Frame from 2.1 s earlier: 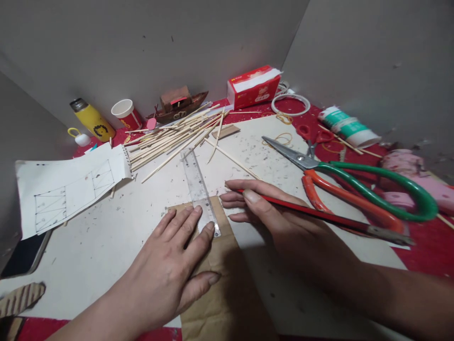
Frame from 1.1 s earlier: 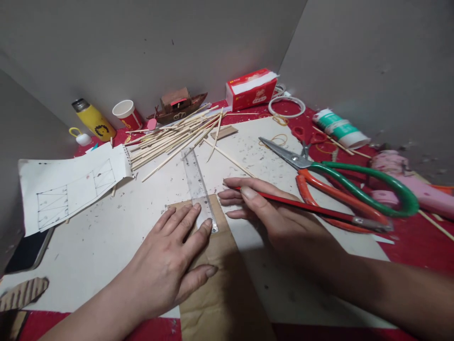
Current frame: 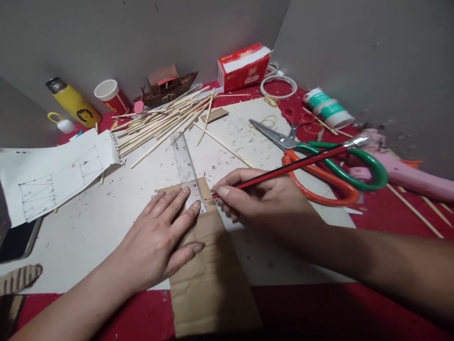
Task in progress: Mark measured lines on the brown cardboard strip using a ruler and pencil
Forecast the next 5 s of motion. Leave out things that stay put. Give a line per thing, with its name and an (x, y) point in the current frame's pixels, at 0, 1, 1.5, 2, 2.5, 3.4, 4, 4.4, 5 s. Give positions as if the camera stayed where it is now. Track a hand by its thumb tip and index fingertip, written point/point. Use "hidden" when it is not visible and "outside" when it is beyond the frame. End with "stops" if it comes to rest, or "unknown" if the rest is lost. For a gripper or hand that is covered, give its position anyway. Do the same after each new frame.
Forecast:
clear plastic ruler: (188, 172) (188, 173) (188, 173) (188, 173) (188, 173) (188, 174) (187, 174) (187, 173) (171, 177)
red and black pencil: (287, 169) (271, 184) (272, 182) (272, 181) (271, 181) (272, 178) (268, 179) (270, 177) (312, 192)
right hand: (216, 188)/(217, 198) (217, 206)/(219, 214) (219, 206)/(221, 214) (221, 206)/(223, 213) (219, 205)/(222, 214) (218, 205)/(222, 213) (219, 204)/(222, 213) (221, 204)/(224, 212) (223, 174)/(212, 178)

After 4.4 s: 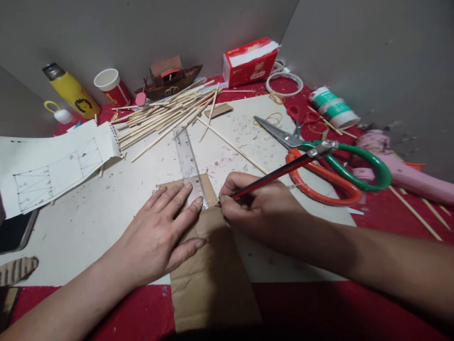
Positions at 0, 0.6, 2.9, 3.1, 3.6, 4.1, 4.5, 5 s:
clear plastic ruler: (190, 169) (173, 172) (166, 159) (145, 155) (160, 165) (157, 172) (152, 169) (155, 177)
red and black pencil: (276, 174) (322, 190) hidden (295, 213) (289, 205) (289, 204) (285, 203) (285, 202)
left hand: (201, 242)/(201, 203) (191, 227)/(187, 201) (144, 182)/(147, 178) (148, 186)/(141, 185) (165, 198)/(153, 196) (161, 197)/(150, 197) (160, 197)/(148, 198) (161, 199)/(148, 202)
right hand: (224, 200)/(227, 208) (228, 169)/(216, 174) unknown

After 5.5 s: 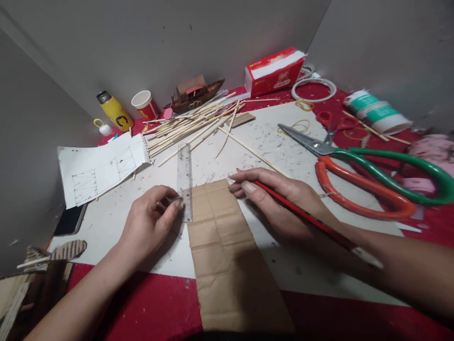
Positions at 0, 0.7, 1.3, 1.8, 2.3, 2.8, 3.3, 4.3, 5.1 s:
red and black pencil: (309, 219) (261, 213) (264, 216) (263, 223) (314, 234) (295, 257) (209, 140) (258, 178) (254, 174)
left hand: (179, 202)/(180, 201) (185, 218)/(191, 195) (187, 220)/(191, 196) (186, 221)/(190, 200) (186, 219)/(191, 197) (189, 223)/(193, 200) (187, 219)/(197, 204) (189, 214)/(180, 176) (193, 203)/(188, 189)
right hand: (241, 184)/(229, 183) (230, 197)/(220, 181) (232, 201)/(222, 183) (228, 208)/(213, 188) (239, 200)/(217, 188) (215, 236)/(183, 226) (131, 187)/(127, 210) (206, 196)/(211, 198) (209, 190)/(213, 194)

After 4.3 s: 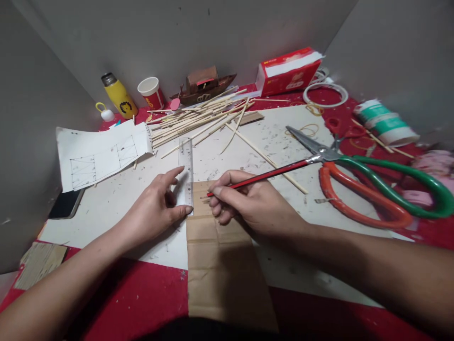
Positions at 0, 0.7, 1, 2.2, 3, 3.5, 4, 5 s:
red and black pencil: (264, 176) (260, 171) (262, 168) (273, 162) (271, 165) (266, 168) (265, 170) (265, 183)
left hand: (189, 207)/(183, 168) (194, 197)/(190, 182) (193, 198)/(190, 183) (192, 197)/(186, 179) (191, 197)/(186, 179) (189, 199)/(186, 181) (187, 205)/(186, 182) (187, 205)/(188, 183)
right hand: (209, 190)/(214, 192) (212, 184)/(216, 189) (215, 181)/(215, 186) (222, 170)/(223, 175) (218, 177)/(222, 181) (214, 179)/(217, 181) (213, 180)/(215, 182) (209, 195)/(208, 191)

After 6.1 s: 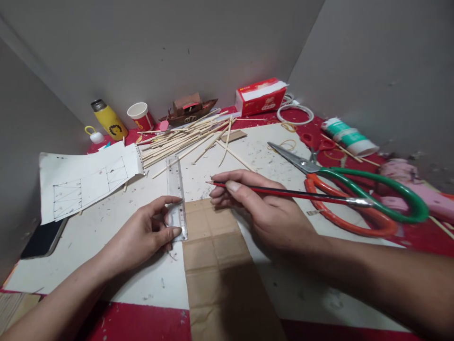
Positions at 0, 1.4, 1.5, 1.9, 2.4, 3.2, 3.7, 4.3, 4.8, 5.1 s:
red and black pencil: (289, 193) (287, 259) (285, 274) (274, 283) (271, 277) (282, 217) (266, 242) (282, 245) (272, 259) (264, 270)
right hand: (223, 180)/(213, 181) (209, 245)/(200, 250) (207, 253)/(196, 260) (205, 251)/(199, 261) (207, 249)/(196, 257) (211, 216)/(209, 223) (207, 238)/(201, 246) (212, 231)/(208, 242) (210, 243)/(202, 250) (205, 251)/(198, 261)

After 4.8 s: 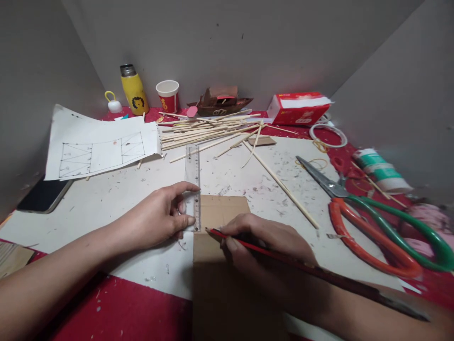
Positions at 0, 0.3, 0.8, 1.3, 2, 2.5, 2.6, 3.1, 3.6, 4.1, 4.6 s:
clear plastic ruler: (193, 188) (193, 188) (193, 188) (192, 188) (191, 188) (192, 188) (192, 188) (193, 188) (192, 187) (180, 171) (172, 163)
red and black pencil: (312, 271) (300, 280) (289, 279) (284, 279) (278, 281) (273, 279) (273, 278) (274, 277) (274, 280) (303, 257) (247, 212)
left hand: (194, 220)/(201, 193) (194, 220)/(200, 193) (195, 220)/(201, 193) (194, 219)/(200, 193) (193, 219)/(199, 192) (193, 219)/(201, 193) (193, 220)/(201, 193) (193, 219)/(201, 192) (192, 219)/(201, 192) (190, 200)/(190, 179) (183, 183)/(177, 172)
right hand: (231, 239)/(223, 244) (225, 246)/(216, 254) (220, 246)/(211, 252) (221, 246)/(209, 255) (218, 246)/(208, 255) (224, 247)/(212, 254) (223, 246)/(212, 255) (222, 245)/(213, 255) (220, 248)/(212, 258) (247, 212)/(230, 198) (231, 200)/(222, 182)

